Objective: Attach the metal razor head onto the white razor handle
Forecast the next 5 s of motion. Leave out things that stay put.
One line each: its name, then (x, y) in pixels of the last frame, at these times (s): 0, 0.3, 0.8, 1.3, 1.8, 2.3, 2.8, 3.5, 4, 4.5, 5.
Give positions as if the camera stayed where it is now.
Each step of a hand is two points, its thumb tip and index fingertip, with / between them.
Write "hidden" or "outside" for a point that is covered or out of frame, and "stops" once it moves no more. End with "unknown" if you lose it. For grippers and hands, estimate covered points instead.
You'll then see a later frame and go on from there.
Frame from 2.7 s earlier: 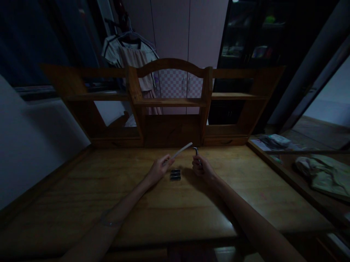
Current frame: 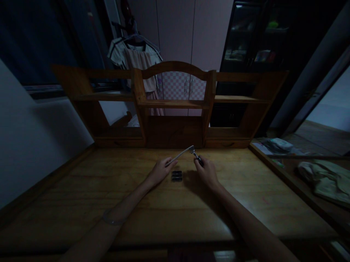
white toothbrush: (179, 154) (179, 153) (179, 154) (178, 154) (168, 152) (172, 155) (174, 157) stops
white razor handle: (199, 159) (198, 158) (199, 159) (199, 157) (193, 162) (192, 163) (194, 161) stops
left hand: (176, 161)/(172, 167) (174, 159)/(171, 167) (175, 159)/(173, 164) (175, 160)/(174, 164) (163, 159)/(163, 163) (165, 161)/(170, 153) (165, 163)/(172, 154) (167, 163)/(173, 156) (169, 163)/(174, 157) stops
right hand: (196, 160)/(196, 164) (196, 160)/(196, 165) (196, 160)/(196, 165) (197, 159)/(197, 164) (192, 165)/(193, 166) (191, 165)/(194, 167) (193, 162)/(195, 165) stops

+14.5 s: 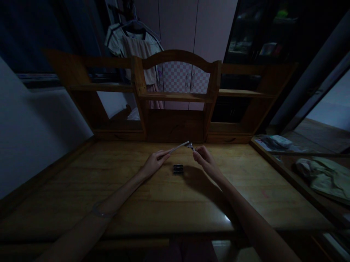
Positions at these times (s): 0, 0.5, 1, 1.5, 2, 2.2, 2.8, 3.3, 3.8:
white razor handle: (195, 152) (194, 153) (197, 153) (196, 154) (200, 156) (200, 159) (196, 160) stops
right hand: (196, 153)/(196, 154) (195, 153)/(196, 155) (195, 154)/(196, 155) (194, 155)/(194, 155) (200, 150)/(198, 157) (198, 155)/(196, 159) (194, 155)/(191, 160) stops

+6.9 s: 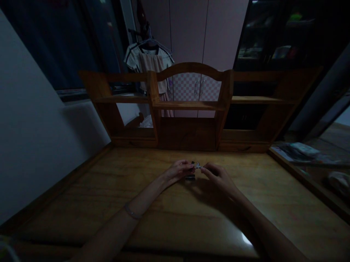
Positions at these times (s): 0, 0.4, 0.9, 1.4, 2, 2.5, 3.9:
white razor handle: (206, 170) (206, 171) (205, 177) (204, 176) (205, 176) (205, 177) (207, 178)
metal razor head: (192, 165) (192, 165) (193, 174) (193, 173) (194, 174) (194, 173) (198, 173)
left hand: (193, 166)/(190, 166) (192, 168)/(194, 162) (192, 175)/(196, 169) (193, 173)/(197, 169) (194, 174)/(197, 171) (194, 175)/(197, 171) (198, 174)/(199, 169)
right hand: (203, 170)/(203, 174) (204, 170)/(204, 176) (203, 176)/(207, 184) (203, 176)/(207, 183) (202, 175)/(205, 182) (201, 175)/(202, 181) (203, 177)/(203, 182)

